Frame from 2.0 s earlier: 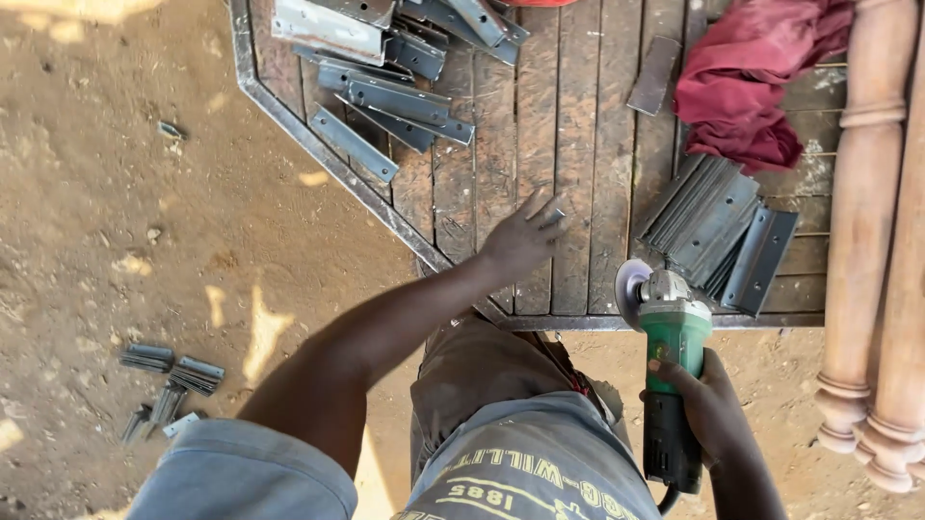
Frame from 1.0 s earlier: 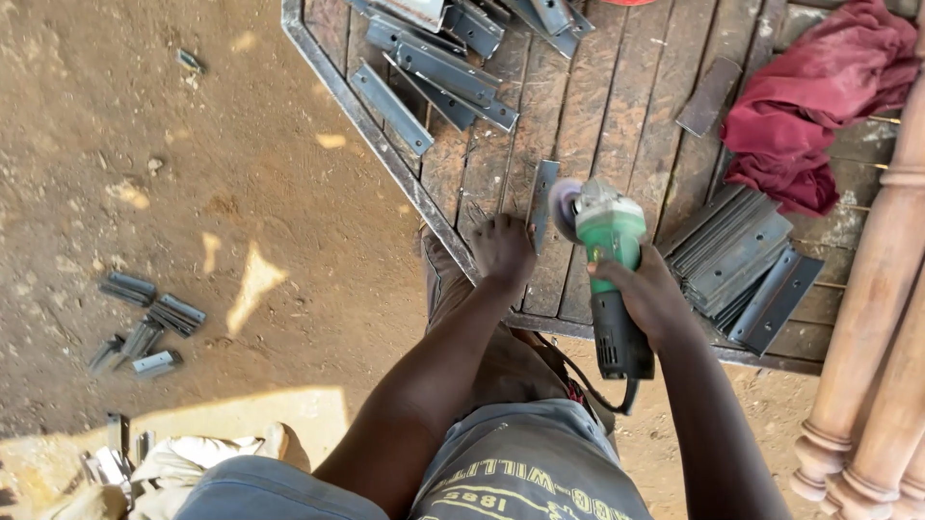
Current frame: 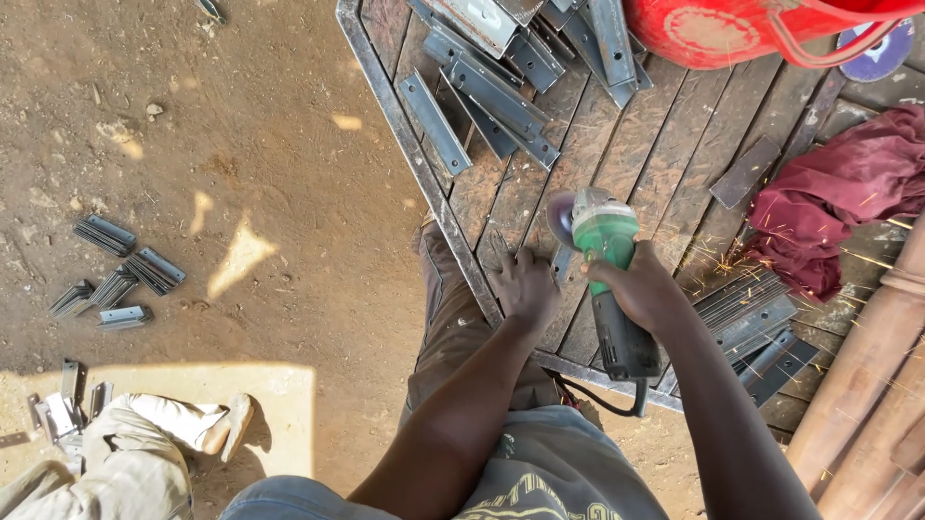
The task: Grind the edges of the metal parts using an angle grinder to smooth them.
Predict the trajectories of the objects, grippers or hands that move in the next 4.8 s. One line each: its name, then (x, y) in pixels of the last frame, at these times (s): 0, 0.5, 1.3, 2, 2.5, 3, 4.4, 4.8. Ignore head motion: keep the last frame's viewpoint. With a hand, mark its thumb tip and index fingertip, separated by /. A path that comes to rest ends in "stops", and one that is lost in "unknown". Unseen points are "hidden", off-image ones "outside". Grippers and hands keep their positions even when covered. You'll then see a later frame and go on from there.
green and black angle grinder: (611, 272) (641, 308) (625, 293) (651, 361) (620, 298) (611, 286) (637, 300) (632, 318)
dark steel angle bracket: (565, 253) (573, 244) (571, 249) (554, 245) (551, 232) stops
left hand: (549, 269)/(542, 272) (553, 271)/(544, 273) (550, 273)/(544, 275) (543, 258)/(522, 263) (545, 273)/(538, 275) (535, 274)/(534, 275) stops
right hand: (580, 263)/(625, 255) (642, 293)/(613, 306) (614, 285)/(609, 285) (643, 350)/(646, 338) (595, 288)/(616, 285) (590, 275)/(617, 275) (647, 286)/(613, 295) (623, 312)/(622, 309)

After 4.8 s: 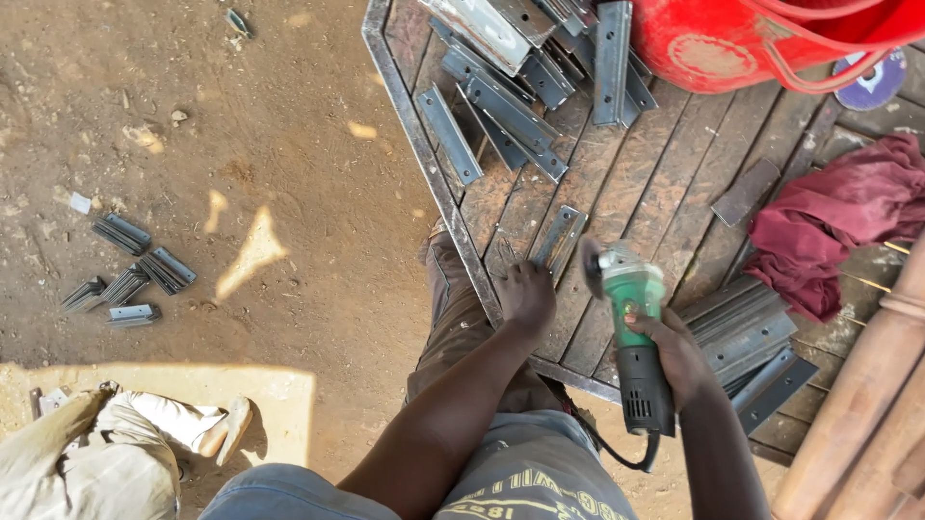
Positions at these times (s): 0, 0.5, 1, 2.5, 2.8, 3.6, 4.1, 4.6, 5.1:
green and black angle grinder: (636, 325) (623, 287) (696, 413) (655, 390) (640, 368) (643, 365) (674, 406) (630, 360) (627, 359)
dark steel angle bracket: (558, 243) (556, 243) (558, 241) (573, 282) (572, 283) (572, 284) (576, 301) stops
left hand: (537, 277)/(540, 280) (539, 276)/(537, 281) (578, 286)/(563, 304) (548, 298)/(538, 290) (546, 296)/(541, 291) (548, 298)/(541, 282) (549, 315)/(547, 302) (547, 309)/(549, 307) (548, 310)/(549, 311)
right hand: (627, 317)/(626, 317) (592, 297)/(634, 272) (684, 398)/(694, 399) (641, 373)/(640, 372) (629, 355)/(641, 359) (633, 356)/(650, 359) (662, 391)/(660, 389) (612, 337)/(633, 344) (606, 343)/(631, 351)

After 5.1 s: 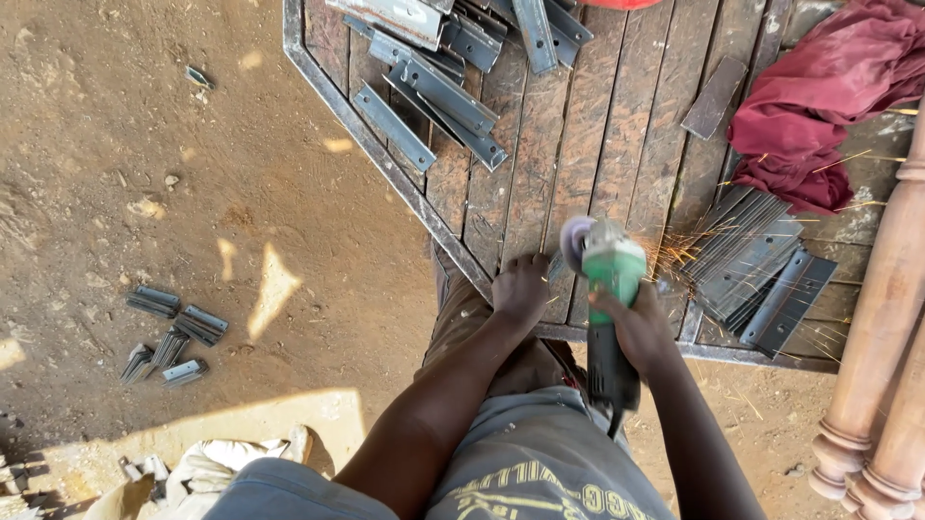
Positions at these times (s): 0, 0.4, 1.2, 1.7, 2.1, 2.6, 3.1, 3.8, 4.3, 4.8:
green and black angle grinder: (613, 303) (624, 315) (642, 324) (619, 293) (636, 318) (628, 298) (632, 295) (649, 344) (725, 410) (721, 411)
dark steel angle bracket: (559, 260) (561, 259) (564, 254) (557, 265) (562, 256) (559, 275) (565, 262) (570, 256) (607, 265) (668, 250)
left hand: (537, 274)/(538, 274) (538, 274)/(537, 268) (543, 275)/(537, 269) (533, 282)/(531, 279) (531, 281)/(531, 279) (535, 282)/(537, 285) (536, 282)/(540, 285) (540, 280)/(538, 278) (592, 300)/(599, 289) (642, 288)/(639, 262)
right hand: (584, 292)/(618, 294) (598, 304)/(630, 289) (626, 314)/(636, 301) (596, 288)/(638, 278) (593, 301)/(638, 289) (579, 293)/(627, 274) (615, 283)/(619, 293) (627, 327)/(637, 316) (726, 405)/(712, 399) (728, 404)/(691, 401)

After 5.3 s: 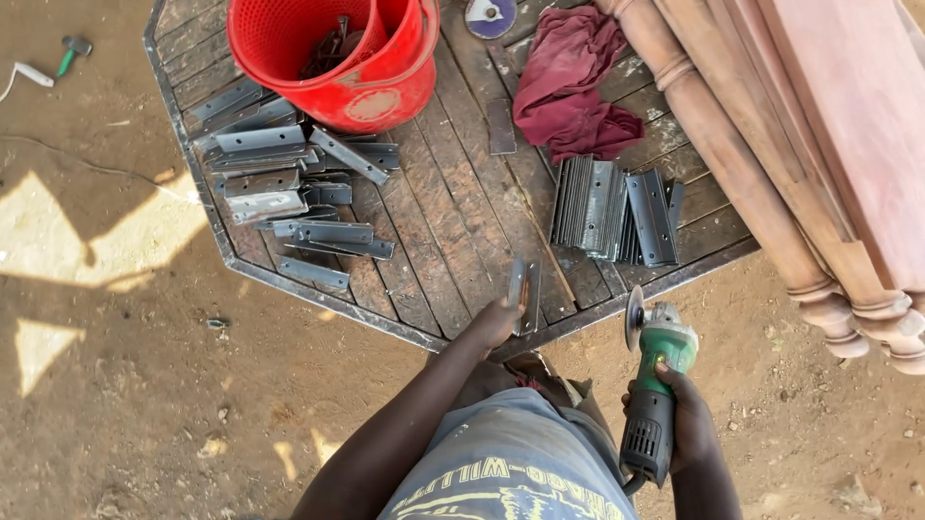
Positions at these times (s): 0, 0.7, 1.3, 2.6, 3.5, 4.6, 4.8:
green and black angle grinder: (659, 383) (641, 385) (666, 392) (687, 382) (533, 358) (510, 357) (502, 342)
dark steel angle bracket: (523, 296) (516, 214) (409, 213) hidden hidden hidden hidden
steel angle bracket with white streak and rusty side: hidden hidden hidden (555, 247) (469, 288) (429, 222) (421, 205)
left hand: (524, 303)/(511, 297) (518, 251)/(506, 254) (431, 237)/(437, 231) (532, 249)/(526, 259) (463, 261)/(451, 296) (419, 228)/(428, 227) (416, 211)/(426, 200)
right hand: (660, 366)/(638, 381) (643, 371)/(616, 387) (668, 379)/(645, 389) (673, 381)/(681, 369) (508, 364)/(542, 354) (484, 358)/(519, 354) (470, 355)/(513, 349)

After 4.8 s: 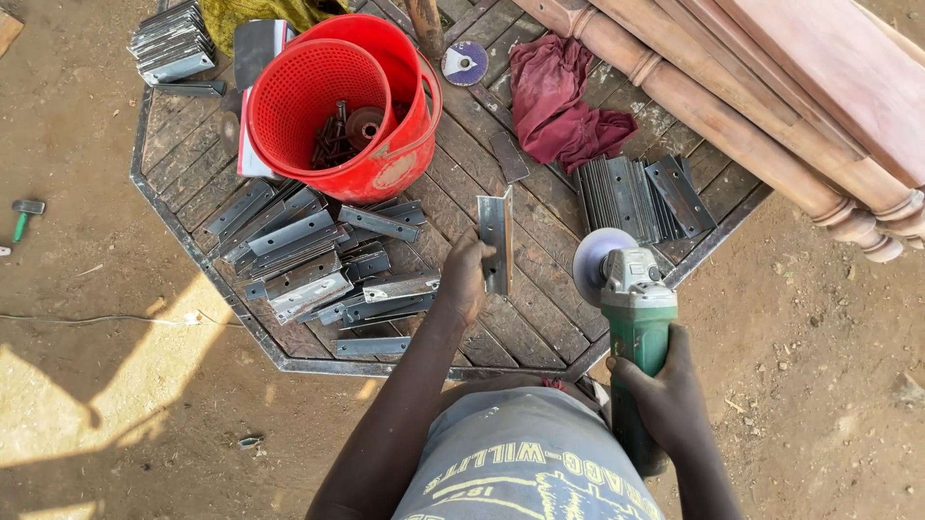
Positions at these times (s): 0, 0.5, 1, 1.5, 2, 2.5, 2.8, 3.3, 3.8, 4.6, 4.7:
green and black angle grinder: (637, 341) (605, 343) (616, 349) (626, 370) (611, 361) (636, 363) (621, 370) (647, 371) (646, 367) (628, 348) (619, 344)
steel angle bracket with white streak and rusty side: (494, 244) (491, 240) (486, 251) (500, 272) (493, 264) (498, 265) (500, 260) (502, 287) (498, 314) (509, 311) (511, 310)
left hand: (491, 251)/(497, 238) (466, 212)/(472, 234) (451, 219)/(473, 246) (491, 245)/(478, 273) (486, 237)/(464, 243) (486, 240)/(489, 252) (490, 235)/(496, 246) (484, 277)/(492, 282) (494, 299)/(506, 311) (506, 331)/(503, 328) (509, 334)/(508, 328)
right hand: (616, 363)/(647, 345) (588, 373)/(617, 344) (594, 369)/(627, 346) (607, 400)/(635, 375) (594, 389)/(624, 364) (614, 391)/(647, 369) (601, 394)/(630, 365) (627, 382)/(650, 372) (626, 376)/(645, 365) (612, 352)/(626, 345) (584, 341)/(608, 344)

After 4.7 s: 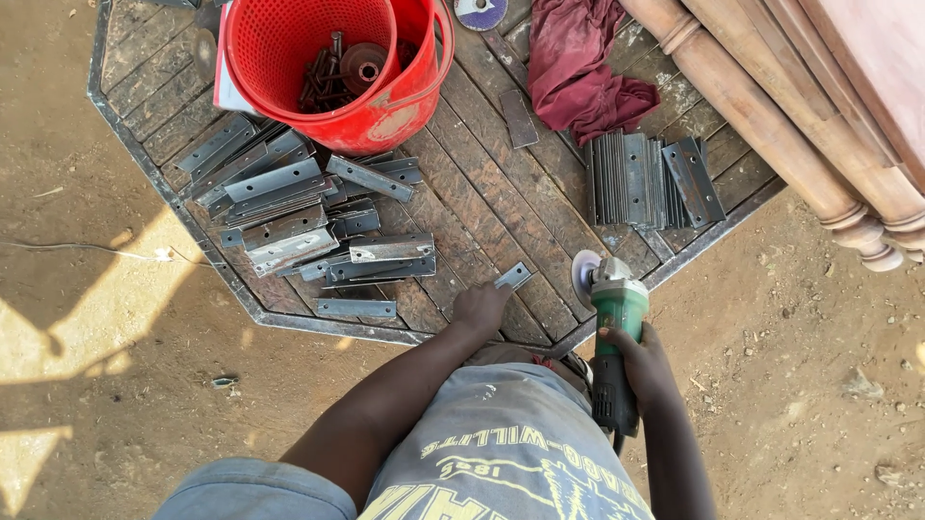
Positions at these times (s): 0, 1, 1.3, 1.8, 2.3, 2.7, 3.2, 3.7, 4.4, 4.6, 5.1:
green and black angle grinder: (617, 335) (596, 340) (593, 336) (579, 320) (579, 310) (622, 332) (628, 349) (629, 358) (586, 337) stops
steel angle bracket with white streak and rusty side: (504, 283) (514, 296) (517, 297) (516, 297) (518, 297) (519, 296) (486, 292) (491, 282) (519, 260) stops
left hand: (500, 307)/(499, 301) (509, 321)/(498, 317) (511, 319)/(502, 324) (501, 317)/(502, 324) (505, 319)/(506, 317) (509, 321)/(504, 318) (475, 297)/(481, 289) (485, 282)/(486, 297) (510, 250)/(501, 253) (511, 253)/(501, 255) (511, 251)/(508, 271)
right hand: (583, 330)/(605, 333) (572, 348)/(607, 337) (573, 347)/(605, 334) (559, 336)/(589, 315) (565, 330)/(592, 304) (603, 347)/(633, 326) (606, 357)/(640, 343) (601, 374)/(633, 361) (571, 360)/(599, 334) stops

